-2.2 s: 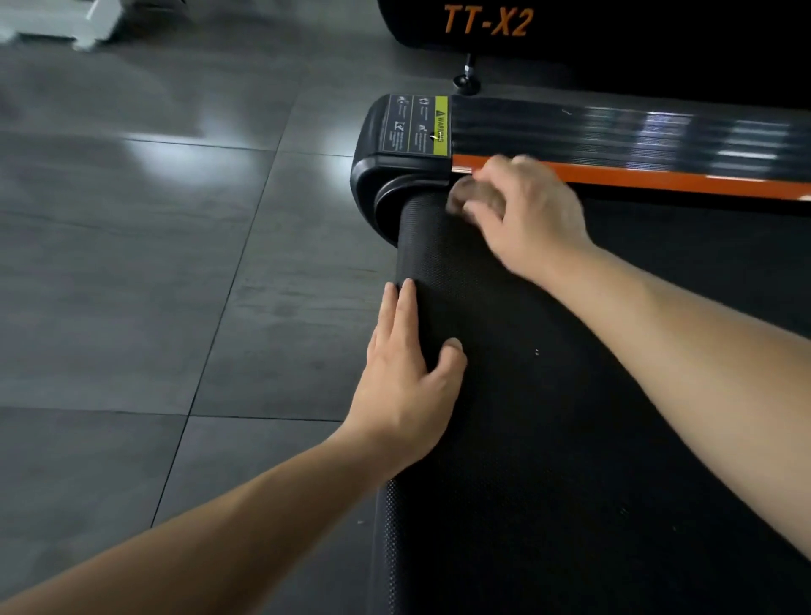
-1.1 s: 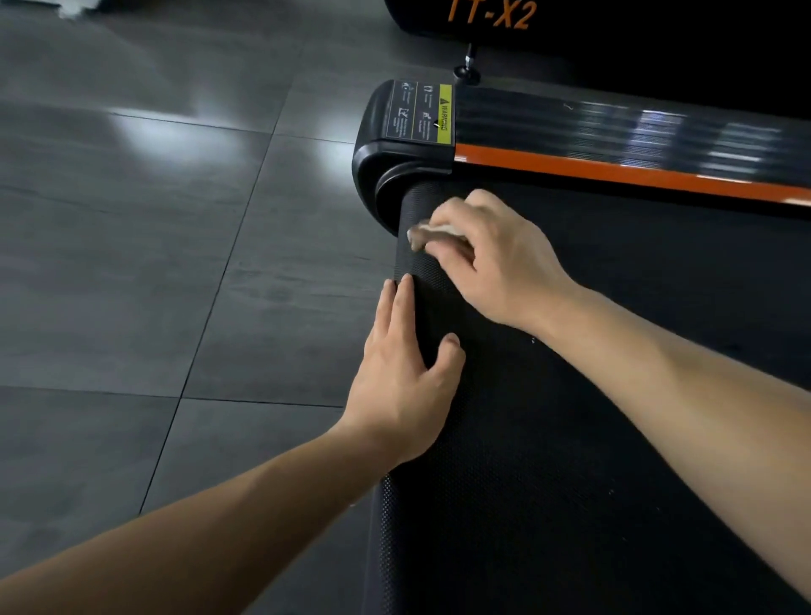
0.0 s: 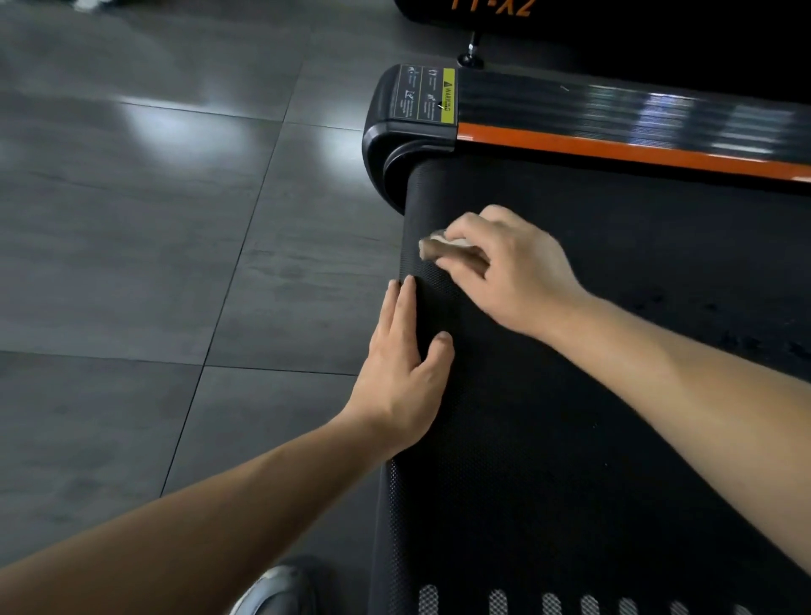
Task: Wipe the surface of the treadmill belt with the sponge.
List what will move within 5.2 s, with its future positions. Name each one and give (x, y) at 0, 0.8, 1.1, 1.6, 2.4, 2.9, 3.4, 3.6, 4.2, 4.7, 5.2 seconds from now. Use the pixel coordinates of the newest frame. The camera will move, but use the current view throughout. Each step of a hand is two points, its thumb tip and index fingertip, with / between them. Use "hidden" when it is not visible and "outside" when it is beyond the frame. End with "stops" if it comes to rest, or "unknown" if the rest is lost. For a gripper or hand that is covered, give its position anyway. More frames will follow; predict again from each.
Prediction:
small brown and white sponge: (450, 250) (458, 310) (449, 357) (475, 381) (476, 543) outside outside (586, 419) (537, 433) (576, 274) (548, 250)
left hand: (441, 329)/(407, 271) (424, 396)/(395, 327) (417, 425)/(392, 353) (410, 462)/(389, 383) (399, 480)/(384, 421) (432, 458)/(406, 388) (454, 442)/(430, 373) (457, 444)/(432, 371) (462, 417)/(444, 341) (447, 363)/(431, 299) (442, 324)/(435, 259)
right hand: (437, 263)/(446, 246) (449, 322)/(455, 301) (435, 368)/(443, 346) (475, 382)/(476, 359) (466, 549)/(473, 519) outside outside (573, 426)/(590, 427) (526, 448)/(539, 435) (574, 275)/(585, 273) (538, 255)/(552, 254)

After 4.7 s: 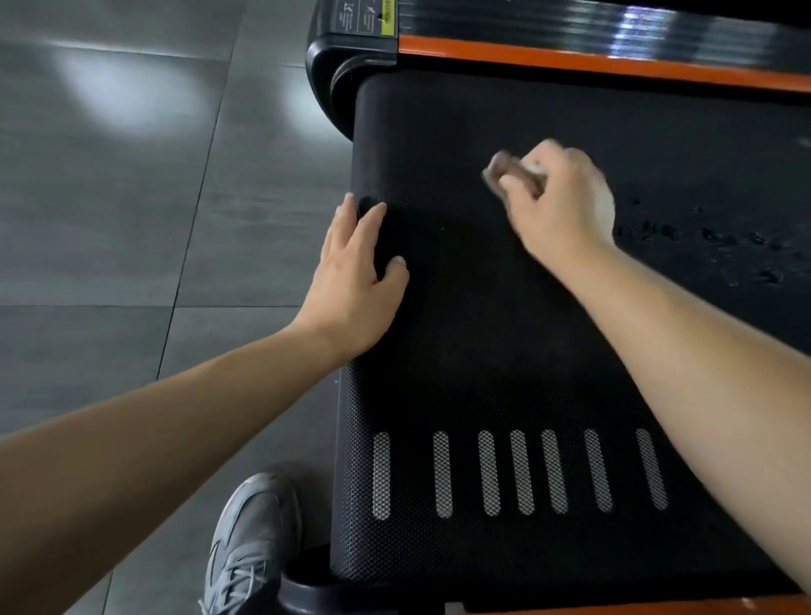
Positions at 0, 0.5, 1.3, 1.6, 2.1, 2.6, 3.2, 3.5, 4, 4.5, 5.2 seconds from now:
small brown and white sponge: (511, 172) (484, 151) (465, 110) (488, 71) (469, 95) (549, 75) (536, 157) (536, 165) (560, 201) (590, 207) (608, 329)
left hand: (394, 258)/(378, 203) (389, 226)/(380, 168) (421, 195)/(422, 145) (422, 194)/(421, 146) (419, 195)/(418, 147) (428, 191)/(429, 149) (454, 201)/(451, 172) (480, 233)/(467, 191) (477, 236)/(467, 190) (493, 288)/(481, 238) (496, 345)/(489, 281)
right hand: (508, 171)/(520, 171) (475, 156)/(490, 156) (455, 116)/(467, 113) (482, 70)/(493, 72) (463, 97)/(474, 93) (543, 72)/(556, 75) (527, 165)/(534, 161) (530, 170)/(540, 171) (556, 202)/(565, 202) (582, 199)/(596, 210) (600, 335)/(624, 339)

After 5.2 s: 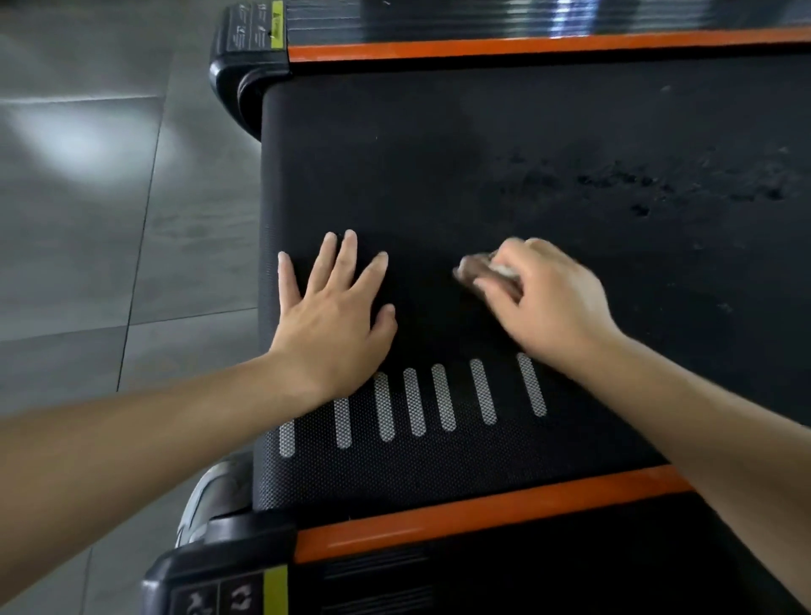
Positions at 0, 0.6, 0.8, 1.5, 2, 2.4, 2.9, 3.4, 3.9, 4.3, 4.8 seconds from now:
small brown and white sponge: (485, 271) (492, 431) (553, 346) (557, 294) (530, 223) (512, 206) (495, 210) (507, 132) (488, 128) (474, 109) (455, 109)
left hand: (387, 300)/(379, 247) (400, 324)/(385, 265) (399, 322)/(386, 267) (453, 273)/(444, 228) (450, 278)/(440, 234) (446, 262)/(441, 217) (459, 254)/(437, 206) (461, 245)/(441, 205) (456, 209)/(433, 168) (458, 208)/(435, 168) (464, 208)/(436, 166)
right hand: (478, 277)/(501, 278) (483, 457)/(507, 448) (539, 353)/(567, 354) (557, 291)/(572, 296) (525, 228)/(542, 229) (505, 210)/(525, 214) (486, 223)/(503, 221) (507, 134)/(516, 135) (480, 135)/(496, 136) (468, 116)/(479, 114) (451, 117)/(462, 114)

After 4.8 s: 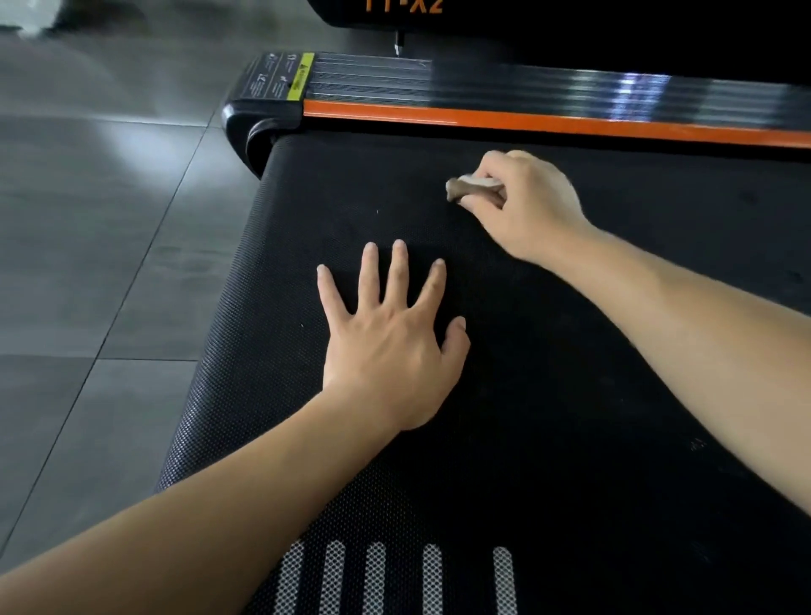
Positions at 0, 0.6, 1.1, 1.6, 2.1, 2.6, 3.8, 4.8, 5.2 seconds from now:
small brown and white sponge: (474, 189) (522, 139) (502, 188) (563, 148) (561, 178) (541, 270) (577, 409) (691, 498) (780, 608)
left hand: (461, 315)/(438, 254) (461, 314)/(439, 254) (461, 313)/(437, 253) (461, 313)/(438, 251) (463, 314)/(438, 252) (461, 314)/(437, 253) (456, 314)/(434, 256) (498, 367)/(483, 321) (547, 451)/(527, 373)
right hand: (468, 198)/(482, 195) (521, 139)/(534, 133) (495, 197)/(507, 192) (558, 153)/(570, 156) (555, 181)/(571, 183) (540, 288)/(554, 279) (563, 425)/(584, 427) (679, 498)/(721, 520) (754, 601)/outside

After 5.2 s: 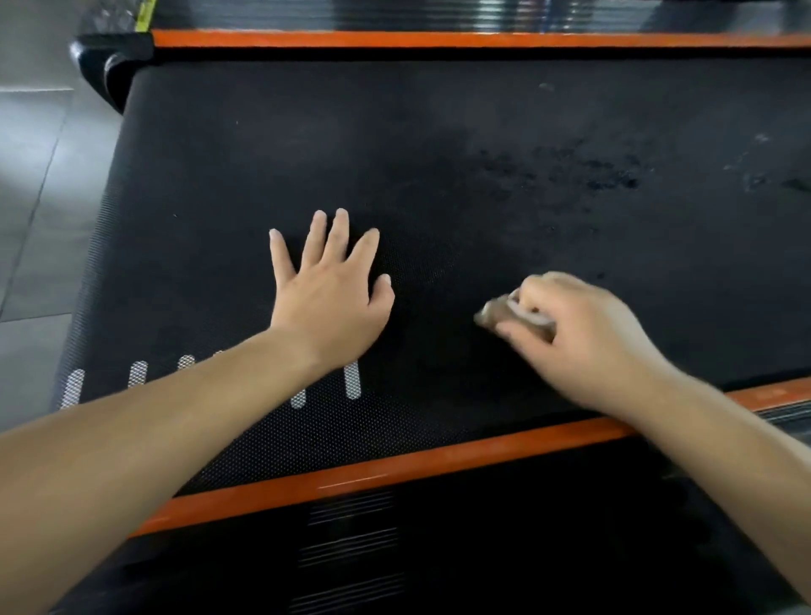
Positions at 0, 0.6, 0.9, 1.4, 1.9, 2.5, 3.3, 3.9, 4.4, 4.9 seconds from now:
small brown and white sponge: (511, 316) (547, 349) (519, 327) (504, 239) (519, 157) (464, 159) (452, 104) (423, 81) (420, 67) (471, 74)
left hand: (382, 273)/(368, 227) (424, 259)/(406, 215) (424, 262)/(407, 214) (429, 261)/(410, 216) (431, 263)/(409, 217) (430, 201)/(410, 164) (441, 181)/(414, 146) stops
right hand: (497, 317)/(541, 331) (535, 365)/(555, 372) (511, 337)/(516, 337) (499, 247)/(516, 247) (517, 159)/(530, 158) (457, 166)/(476, 166) (450, 106)/(466, 107) (416, 85)/(432, 88) (418, 64)/(426, 61) (469, 78)/(476, 80)

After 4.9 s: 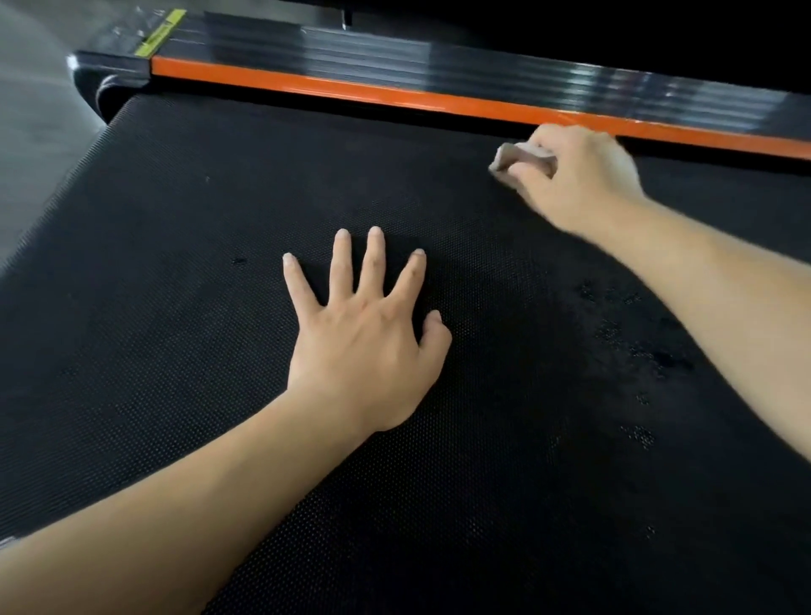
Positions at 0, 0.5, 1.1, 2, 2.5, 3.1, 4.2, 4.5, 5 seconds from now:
small brown and white sponge: (520, 160) (585, 159) (559, 258) (649, 308) (618, 432) (690, 513) outside outside (743, 365)
left hand: (437, 309)/(415, 244) (436, 309)/(414, 244) (432, 310)/(413, 245) (443, 327)/(423, 270) (534, 455)/(504, 356) (534, 454)/(501, 359) (556, 418)/(505, 359) (573, 426)/(534, 341) (579, 425)/(538, 340)
right hand: (515, 165)/(526, 168) (576, 155)/(591, 158) (548, 272)/(569, 278) (647, 302)/(674, 326) (612, 450)/(630, 453) (680, 515)/(721, 535) outside outside (741, 366)/(768, 383)

